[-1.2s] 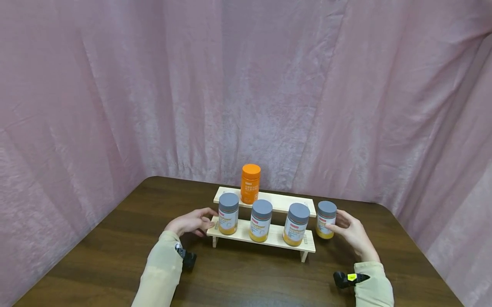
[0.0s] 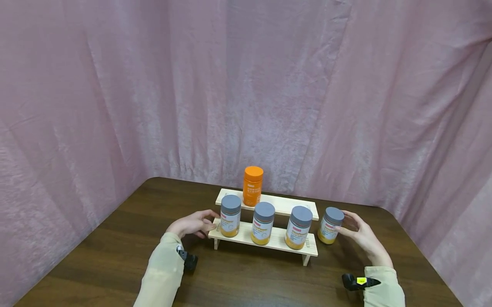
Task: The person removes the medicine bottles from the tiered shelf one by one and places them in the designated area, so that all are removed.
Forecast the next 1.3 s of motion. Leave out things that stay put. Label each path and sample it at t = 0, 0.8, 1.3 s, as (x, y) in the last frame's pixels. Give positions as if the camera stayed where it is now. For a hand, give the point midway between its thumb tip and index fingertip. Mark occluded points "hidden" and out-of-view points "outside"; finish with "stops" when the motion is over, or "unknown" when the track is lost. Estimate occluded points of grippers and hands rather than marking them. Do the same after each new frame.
right hand: (335, 218) (339, 198) (325, 192)

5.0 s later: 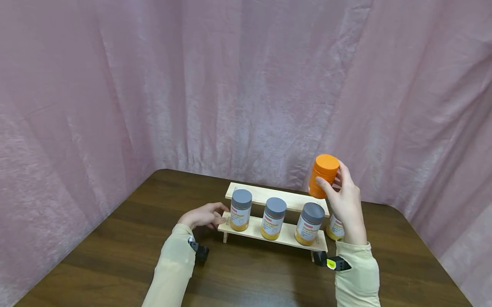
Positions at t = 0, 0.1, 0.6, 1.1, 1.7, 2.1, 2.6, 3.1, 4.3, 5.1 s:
orange medicine bottle: (323, 177) (327, 178) (330, 182) (340, 185) (341, 186) (348, 188) (361, 189) (368, 192) (377, 204) (373, 215)
right hand: (323, 168) (327, 170) (331, 174) (341, 177) (341, 178) (349, 179) (362, 181) (369, 185) (377, 198) (372, 210)

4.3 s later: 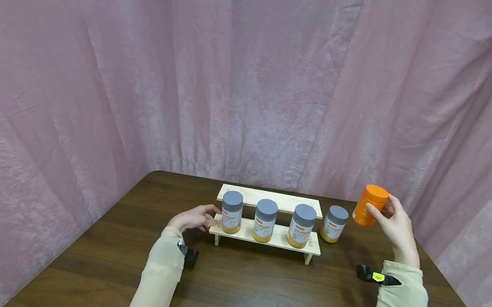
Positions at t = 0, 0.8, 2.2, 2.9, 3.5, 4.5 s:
orange medicine bottle: (370, 206) (366, 217) (360, 231) stops
right hand: (371, 199) (366, 211) (358, 223) (364, 212) (369, 199) (340, 195)

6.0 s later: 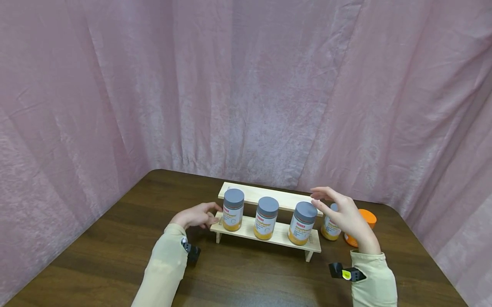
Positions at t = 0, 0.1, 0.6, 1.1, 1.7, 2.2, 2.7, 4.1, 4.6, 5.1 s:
gray-lidded medicine bottle: (302, 223) (302, 223) (302, 223) (302, 223) (302, 223) (303, 224) (313, 220) (332, 218) (344, 215) (356, 214)
right hand: (309, 196) (308, 197) (303, 201) (300, 205) (295, 212) (298, 216) (309, 209) (328, 208) (343, 203) (353, 201)

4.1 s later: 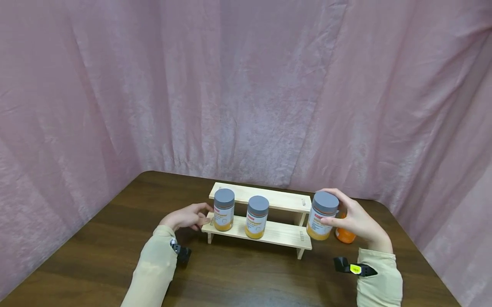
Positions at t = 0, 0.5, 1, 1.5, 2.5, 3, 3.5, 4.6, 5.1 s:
gray-lidded medicine bottle: (322, 216) (334, 212) (345, 211) (360, 209) (358, 211) (373, 210) (390, 212) (376, 226) (376, 229)
right hand: (317, 205) (333, 200) (342, 198) (357, 196) (354, 196) (372, 195) (389, 201) (374, 214) (376, 215)

